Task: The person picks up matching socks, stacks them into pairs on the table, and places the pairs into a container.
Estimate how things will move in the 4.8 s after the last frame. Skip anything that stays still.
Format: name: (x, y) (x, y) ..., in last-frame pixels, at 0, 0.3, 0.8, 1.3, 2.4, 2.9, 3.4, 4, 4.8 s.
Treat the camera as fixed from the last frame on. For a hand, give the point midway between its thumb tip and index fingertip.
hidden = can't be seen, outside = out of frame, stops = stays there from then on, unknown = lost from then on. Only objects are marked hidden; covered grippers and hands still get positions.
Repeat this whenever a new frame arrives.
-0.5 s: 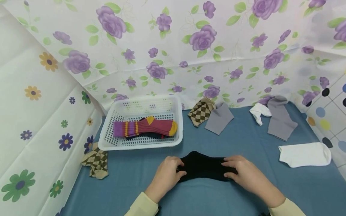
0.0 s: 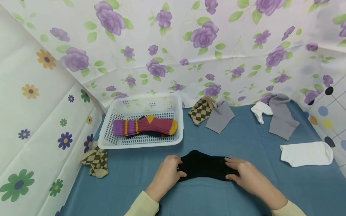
pair of black socks: (204, 166) (205, 166) (205, 166) (206, 166) (203, 162) (197, 152) (186, 140) (167, 127) (142, 113)
left hand: (182, 167) (182, 165) (179, 162) (180, 160) (178, 156) (169, 148) (157, 133) (138, 121) (121, 109)
right hand: (222, 168) (221, 166) (224, 165) (225, 160) (228, 161) (222, 148) (214, 136) (194, 124) (164, 111)

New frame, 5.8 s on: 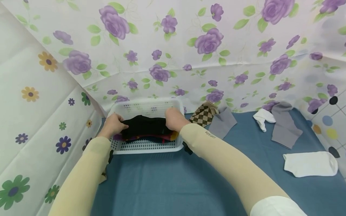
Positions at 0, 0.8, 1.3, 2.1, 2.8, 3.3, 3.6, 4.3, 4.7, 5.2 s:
white ankle sock: (310, 164) (310, 164) (310, 164) (310, 164) (310, 164) (310, 164) (317, 165) (246, 166) (211, 164) (205, 166)
left hand: (125, 125) (123, 125) (125, 117) (160, 132) (180, 162) (180, 164) (180, 165) (188, 166) (207, 167) (204, 158)
right hand: (167, 122) (164, 123) (165, 121) (190, 125) (243, 142) (277, 157) (279, 160) (239, 156) (214, 154) (194, 160)

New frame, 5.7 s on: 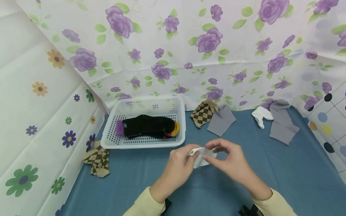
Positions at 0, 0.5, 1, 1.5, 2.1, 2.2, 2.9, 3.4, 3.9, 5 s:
white ankle sock: (202, 157) (198, 158) (203, 161) (206, 160) (210, 157) (210, 156) (209, 162) (210, 163) (209, 163) (206, 166)
left hand: (198, 148) (190, 147) (184, 154) (184, 158) (185, 155) (185, 156) (188, 165) (189, 165) (187, 167) (178, 160)
right hand: (202, 150) (204, 156) (217, 153) (218, 154) (220, 153) (221, 154) (222, 168) (218, 167) (219, 169) (246, 118)

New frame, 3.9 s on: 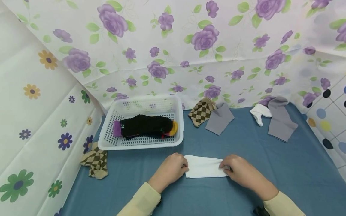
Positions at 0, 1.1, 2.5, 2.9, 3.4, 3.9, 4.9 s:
white ankle sock: (260, 112) (260, 109) (237, 124) (213, 134) (196, 150) (195, 154) (200, 149)
left hand: (185, 167) (177, 160) (177, 159) (184, 152) (193, 148) (193, 146) (196, 151)
right hand: (218, 168) (244, 116) (232, 128) (211, 140) (195, 155) (192, 160) (203, 145)

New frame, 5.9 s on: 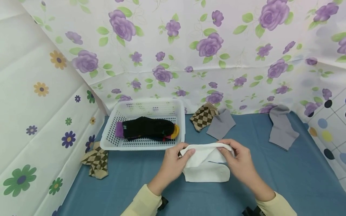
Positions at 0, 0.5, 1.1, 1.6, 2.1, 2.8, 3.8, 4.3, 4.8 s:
white ankle sock: (206, 154) (207, 152) (208, 153) (207, 155) (207, 160) (205, 168) stops
left hand: (191, 149) (183, 148) (183, 152) (184, 155) (185, 159) (185, 164) (185, 169) (186, 164) (186, 162)
right hand: (215, 145) (218, 144) (220, 146) (219, 152) (221, 160) (216, 167) stops

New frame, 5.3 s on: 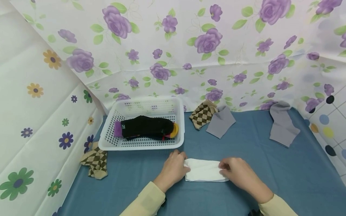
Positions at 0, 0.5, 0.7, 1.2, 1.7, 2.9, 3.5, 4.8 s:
white ankle sock: (206, 172) (206, 171) (206, 171) (206, 173) (205, 173) (197, 152) (166, 125) (146, 121)
white ankle sock: (206, 170) (206, 170) (206, 170) (206, 172) (205, 173) (196, 147) (166, 122) (146, 121)
left hand: (186, 163) (186, 163) (187, 161) (189, 172) (188, 172) (176, 148) (150, 121) (132, 119)
right hand: (216, 169) (216, 171) (216, 172) (216, 175) (217, 176) (210, 153) (184, 126) (159, 122)

